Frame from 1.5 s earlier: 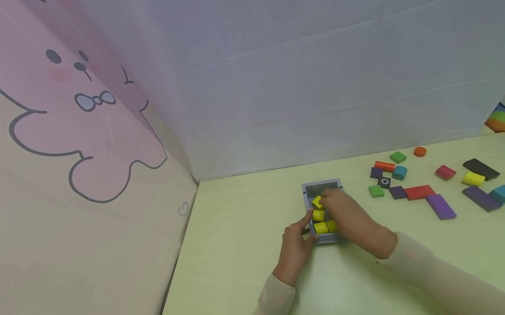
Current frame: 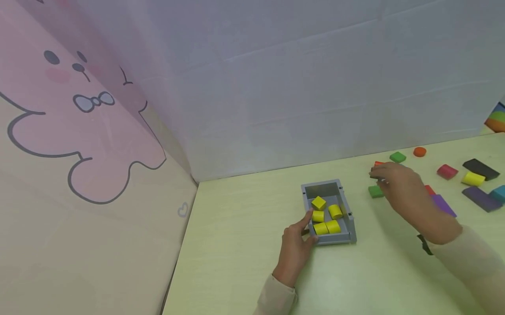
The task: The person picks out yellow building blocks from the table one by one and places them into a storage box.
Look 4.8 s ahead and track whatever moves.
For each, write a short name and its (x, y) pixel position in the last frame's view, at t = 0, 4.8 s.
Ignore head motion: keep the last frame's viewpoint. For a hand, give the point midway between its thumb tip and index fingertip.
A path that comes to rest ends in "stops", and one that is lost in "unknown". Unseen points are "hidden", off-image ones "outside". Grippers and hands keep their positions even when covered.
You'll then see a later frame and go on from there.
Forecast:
yellow cylinder block: (473, 179) (466, 169)
right hand: (374, 181) (463, 168)

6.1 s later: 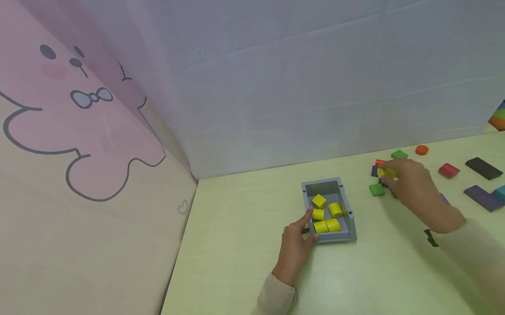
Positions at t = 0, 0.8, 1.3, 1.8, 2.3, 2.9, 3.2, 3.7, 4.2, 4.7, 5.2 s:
yellow cylinder block: (387, 172) (359, 180) (347, 184) (335, 188) (329, 195) hidden hidden hidden hidden hidden hidden
right hand: (381, 175) (353, 184) (342, 188) (330, 190) (325, 198) (325, 200) (325, 201) (323, 203) stops

